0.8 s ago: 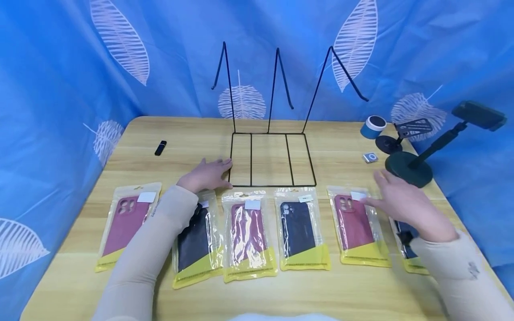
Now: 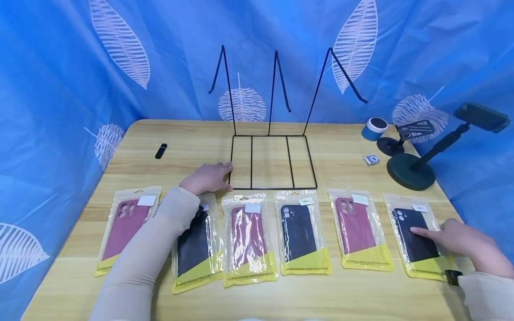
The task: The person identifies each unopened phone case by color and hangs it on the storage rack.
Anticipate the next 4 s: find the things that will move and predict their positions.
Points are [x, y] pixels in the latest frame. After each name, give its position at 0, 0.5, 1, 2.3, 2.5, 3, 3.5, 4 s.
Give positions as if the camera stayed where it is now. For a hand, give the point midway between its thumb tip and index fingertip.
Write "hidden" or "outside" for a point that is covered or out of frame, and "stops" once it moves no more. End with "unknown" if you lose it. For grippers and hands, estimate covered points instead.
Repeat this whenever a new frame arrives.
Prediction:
black phone case in yellow pouch: [417, 235] [412, 233] [406, 184] [349, 130] [347, 125] [339, 111] [332, 98] [330, 90]
right hand: [435, 238] [428, 227] [424, 180] [362, 129] [358, 121] [348, 106] [340, 91] [338, 90]

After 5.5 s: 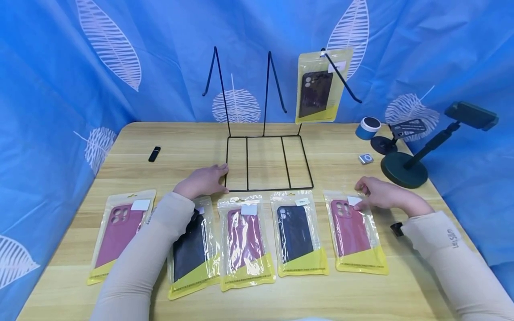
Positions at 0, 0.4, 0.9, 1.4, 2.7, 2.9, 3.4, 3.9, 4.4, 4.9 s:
pink phone case in yellow pouch: [354, 230] [354, 232] [356, 232] [353, 206] [344, 133] [339, 129] [329, 114] [321, 97] [316, 91] [319, 93]
right hand: [357, 199] [359, 207] [361, 204] [367, 172] [378, 104] [370, 101] [357, 84] [346, 68] [346, 59] [347, 65]

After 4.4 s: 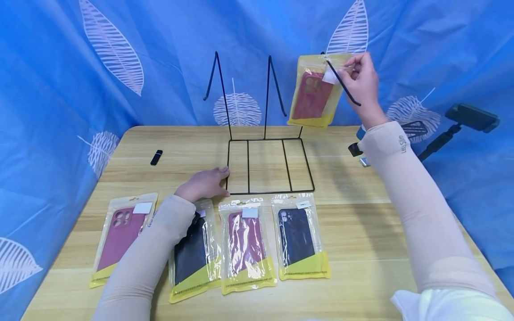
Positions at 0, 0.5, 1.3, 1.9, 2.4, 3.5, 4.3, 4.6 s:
black phone case in yellow pouch: [300, 235] [300, 235] [300, 235] [305, 246] [306, 247] [326, 186] [347, 143] [344, 143]
right hand: [345, 63] [346, 69] [307, 192] [307, 214] [310, 216] [351, 169] [378, 115] [372, 113]

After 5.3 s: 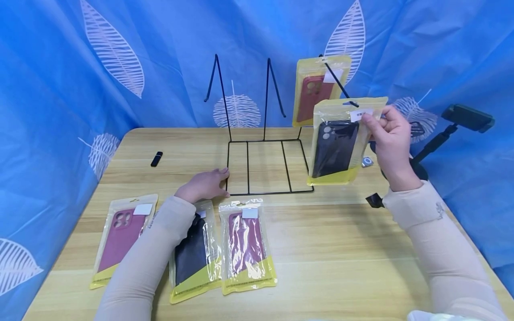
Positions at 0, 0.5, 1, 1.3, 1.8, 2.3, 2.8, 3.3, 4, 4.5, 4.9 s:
black phone case in yellow pouch: [341, 144] [335, 135] [328, 122] [324, 115] [322, 108] [318, 101] [322, 101] [318, 103] stops
right hand: [368, 113] [359, 102] [352, 93] [347, 86] [344, 82] [343, 85] [336, 106] [302, 179] stops

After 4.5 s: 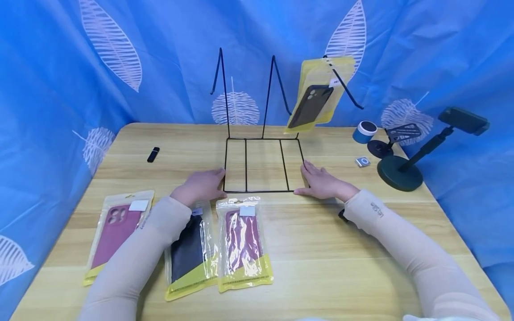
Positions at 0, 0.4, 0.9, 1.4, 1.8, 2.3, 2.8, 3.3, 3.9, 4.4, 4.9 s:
pink phone case in yellow pouch: [243, 242] [243, 242] [245, 244] [249, 239] [258, 230] [268, 195] [281, 170] [283, 150] [281, 134] [275, 118] [272, 106]
left hand: [226, 184] [226, 203] [228, 212] [228, 205] [243, 195] [255, 171] [270, 134] [273, 113] [271, 97] [267, 81] [265, 69]

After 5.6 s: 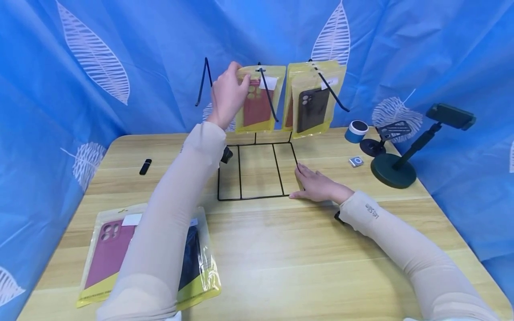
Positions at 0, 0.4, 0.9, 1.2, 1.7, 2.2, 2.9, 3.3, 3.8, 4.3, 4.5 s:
black phone case in yellow pouch: [190, 259] [190, 259] [190, 259] [190, 259] [186, 258] [186, 260] [229, 216] [265, 172] [279, 160] [273, 146] [272, 138]
left hand: [246, 68] [241, 71] [210, 192] [174, 220] [174, 228] [173, 230] [212, 184] [251, 138] [271, 120] [264, 106] [261, 98]

